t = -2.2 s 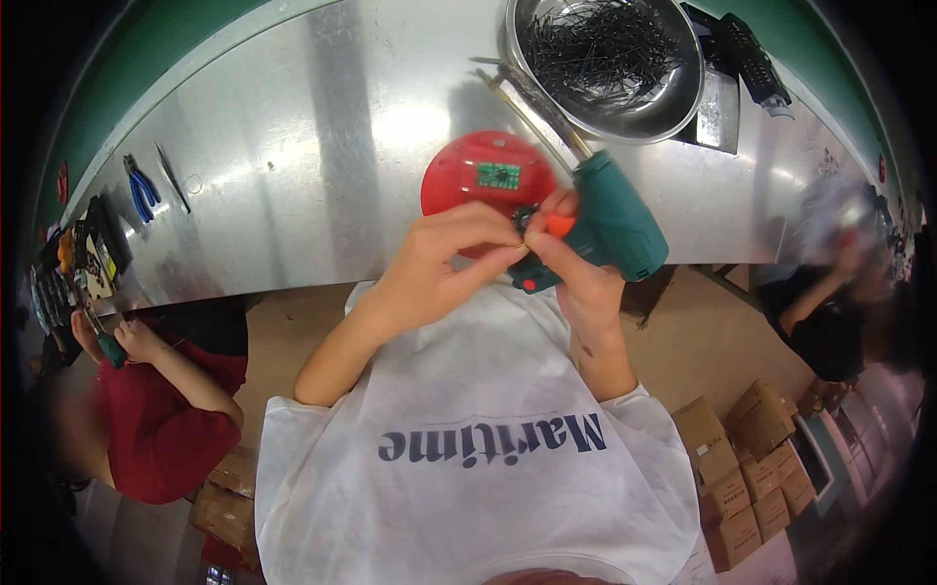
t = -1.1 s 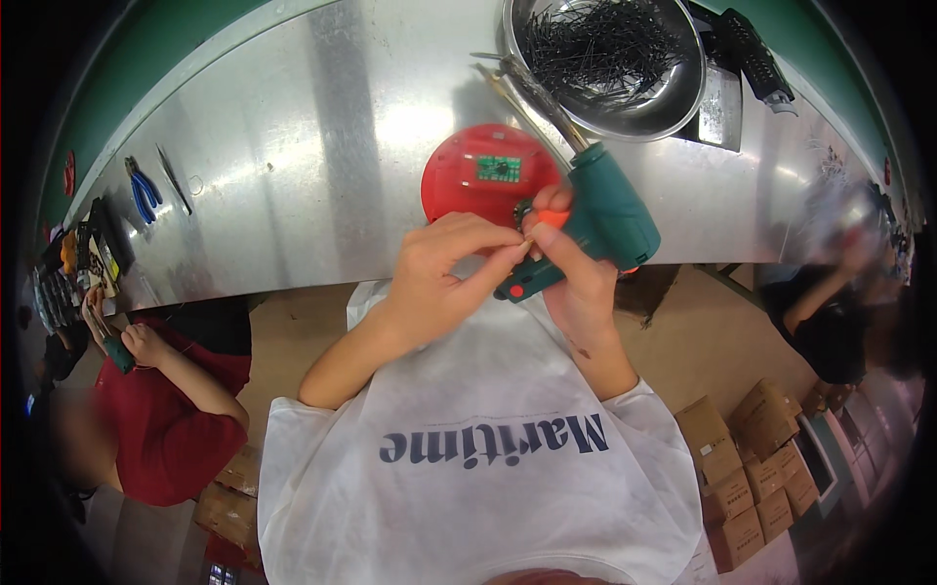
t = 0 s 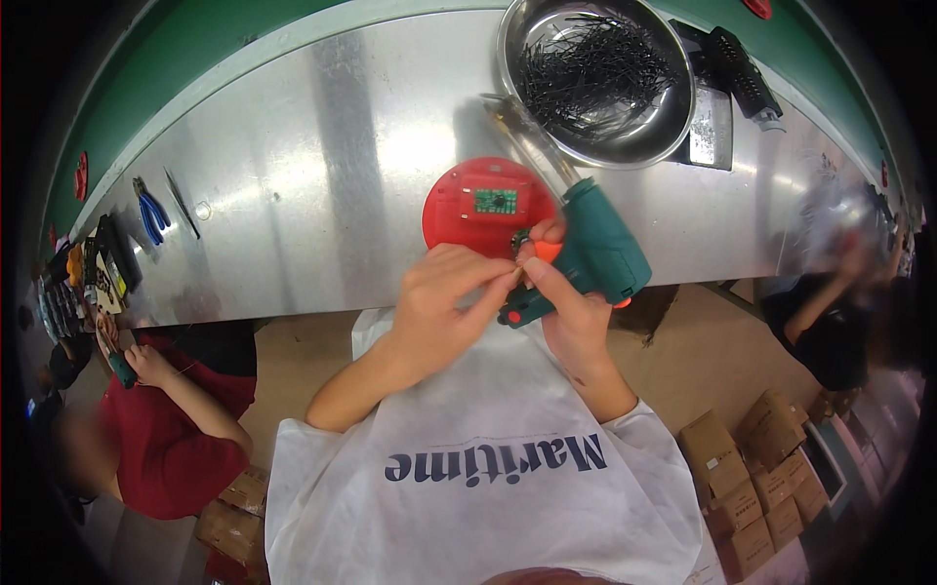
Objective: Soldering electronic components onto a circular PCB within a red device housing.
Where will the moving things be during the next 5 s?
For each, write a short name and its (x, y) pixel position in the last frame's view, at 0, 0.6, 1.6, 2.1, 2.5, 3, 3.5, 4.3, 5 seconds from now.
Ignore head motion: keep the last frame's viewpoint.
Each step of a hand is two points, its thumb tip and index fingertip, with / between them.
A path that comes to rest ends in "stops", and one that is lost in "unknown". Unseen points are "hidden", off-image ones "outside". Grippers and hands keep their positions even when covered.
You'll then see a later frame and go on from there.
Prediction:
teal soldering gun: (596, 238) (607, 247) (640, 303) (641, 306) (639, 311) (650, 313) (657, 294) (762, 356) (708, 289)
round red housing with circuit board: (488, 214) (488, 214) (492, 217) (495, 218) (495, 218) (496, 218) (492, 221) (486, 222) (307, 35)
left hand: (503, 280)/(509, 269) (504, 284)/(510, 271) (492, 231)/(490, 224) (492, 229)/(490, 223) (491, 229)/(489, 223) (490, 228)/(487, 222) (489, 231)/(485, 227) (466, 231)/(470, 195) (271, 74)/(253, 62)
right hand: (531, 267)/(549, 232) (531, 269)/(555, 241) (600, 319)/(601, 300) (601, 321)/(603, 305) (599, 322)/(604, 304) (604, 322)/(609, 304) (627, 312)/(617, 271) (736, 336)/(745, 309) (691, 288)/(679, 271)

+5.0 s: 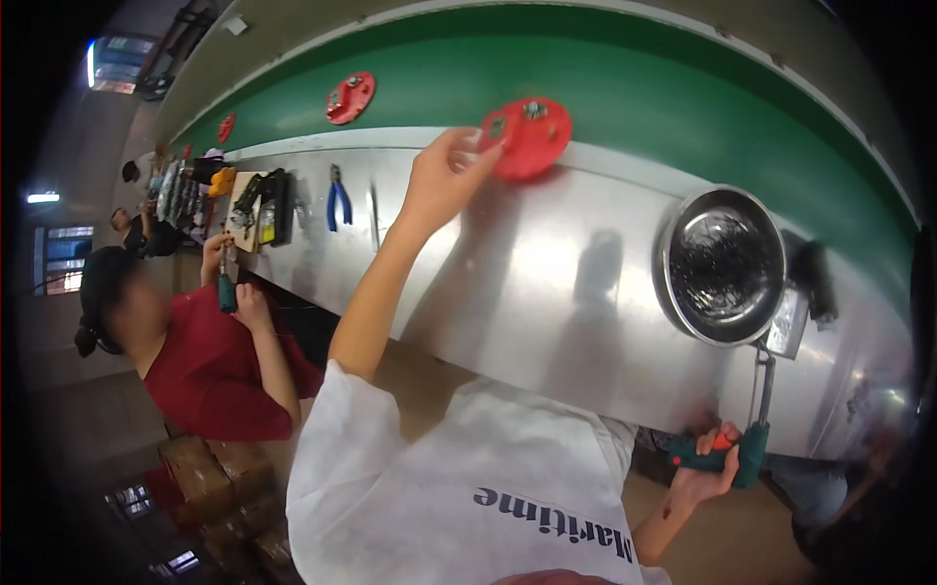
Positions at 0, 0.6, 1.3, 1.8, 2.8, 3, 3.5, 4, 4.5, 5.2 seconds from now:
teal soldering gun: (747, 453) (734, 453) (737, 447) (737, 450) (696, 400) (696, 396) (710, 402) (708, 400) (682, 382) (673, 382)
round red housing with circuit board: (524, 139) (554, 74) stops
round red housing with circuit board: (350, 98) (383, 90) (605, 335) stops
left hand: (498, 162)/(483, 141) (364, 94)/(344, 91) (681, 284)/(690, 264) (711, 273)/(712, 262) (600, 432)/(618, 425) (604, 434)/(619, 425) (585, 353)/(573, 360) (598, 353)/(599, 349) (599, 389)/(604, 383) (590, 390)/(596, 385)
right hand: (734, 450)/(730, 434) (725, 445)/(720, 426) (725, 448)/(716, 431) (724, 450)/(717, 434) (637, 413)/(665, 381) (638, 410)/(665, 381) (654, 409)/(682, 383) (651, 406)/(680, 379) (623, 391)/(650, 364) (617, 387)/(640, 364)

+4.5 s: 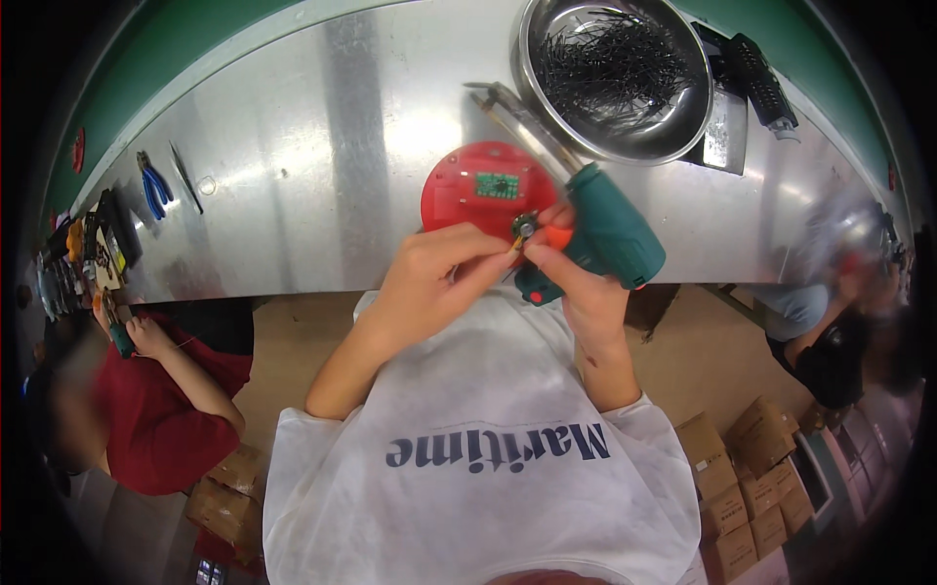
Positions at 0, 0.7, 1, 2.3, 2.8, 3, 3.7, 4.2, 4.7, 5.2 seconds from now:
teal soldering gun: (606, 224) (594, 227) (601, 221) (598, 213) (592, 207) (591, 206) (593, 213) (603, 223) (589, 209) (589, 210)
left hand: (501, 260)/(505, 250) (489, 265)/(496, 256) (465, 269)/(476, 268) (499, 256)/(505, 242) (501, 256)/(508, 247) (502, 256)/(509, 247) (498, 256)/(503, 248) (498, 260)/(503, 250) stops
right hand: (533, 254)/(556, 210) (522, 251)/(542, 214) (528, 247)/(548, 210) (534, 234)/(548, 209) (532, 237)/(545, 204) (529, 238)/(542, 204) (521, 246)/(540, 211) (529, 243)/(550, 215) (533, 240)/(544, 209) (525, 242)/(540, 209)

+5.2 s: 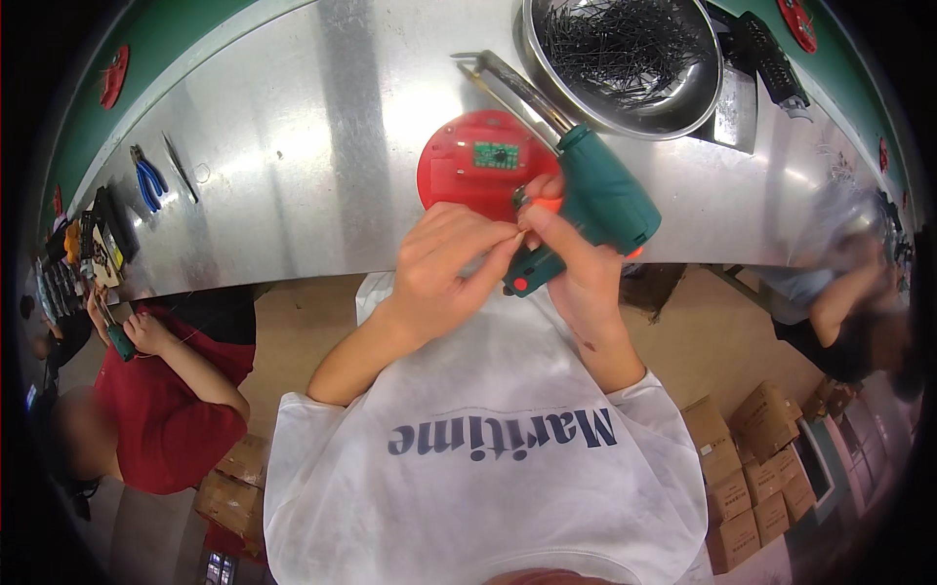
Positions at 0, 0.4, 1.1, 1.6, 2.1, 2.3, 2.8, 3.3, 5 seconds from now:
teal soldering gun: (600, 186) (604, 194) (641, 219) (655, 275) (655, 278) (651, 283) (642, 286) (676, 274) (687, 266)
round red housing with circuit board: (114, 76) (114, 76) (114, 76) (114, 76) (114, 76) (114, 76) (114, 76) (114, 76) (466, 116)
left hand: (508, 242)/(511, 233) (505, 240)/(507, 233) (487, 203)/(489, 190) (494, 188)/(490, 182) (494, 189)/(492, 185) (494, 190)/(492, 186) (493, 187)/(491, 184) (491, 187)/(487, 185) (413, 127)/(426, 82)
right hand: (534, 219)/(549, 185) (528, 226)/(552, 189) (585, 230)/(588, 207) (607, 290)/(610, 275) (606, 293)/(613, 275) (602, 296)/(611, 272) (609, 286)/(607, 272) (641, 286)/(634, 253) (671, 271)/(652, 250)

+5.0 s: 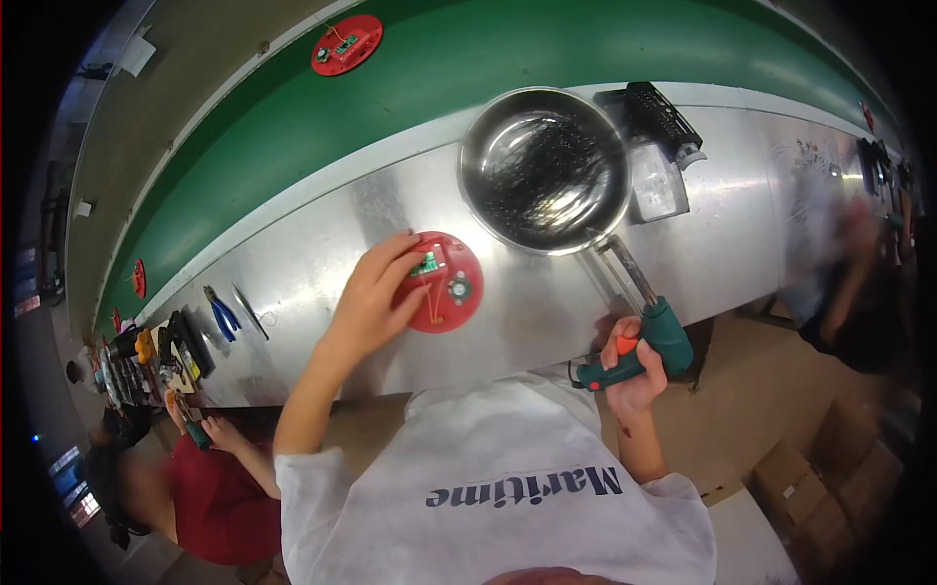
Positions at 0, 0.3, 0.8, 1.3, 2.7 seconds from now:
teal soldering gun: (663, 335) (665, 333) (664, 336) (611, 310) (551, 310)
left hand: (418, 283)/(418, 250) (521, 225)/(519, 197) (523, 218)/(521, 211) (499, 366)/(500, 365) (483, 357)/(488, 349)
right hand: (647, 345)/(630, 332) (643, 344)/(629, 330) (645, 344)/(627, 331) (561, 343)/(568, 310) (508, 350)/(517, 314)

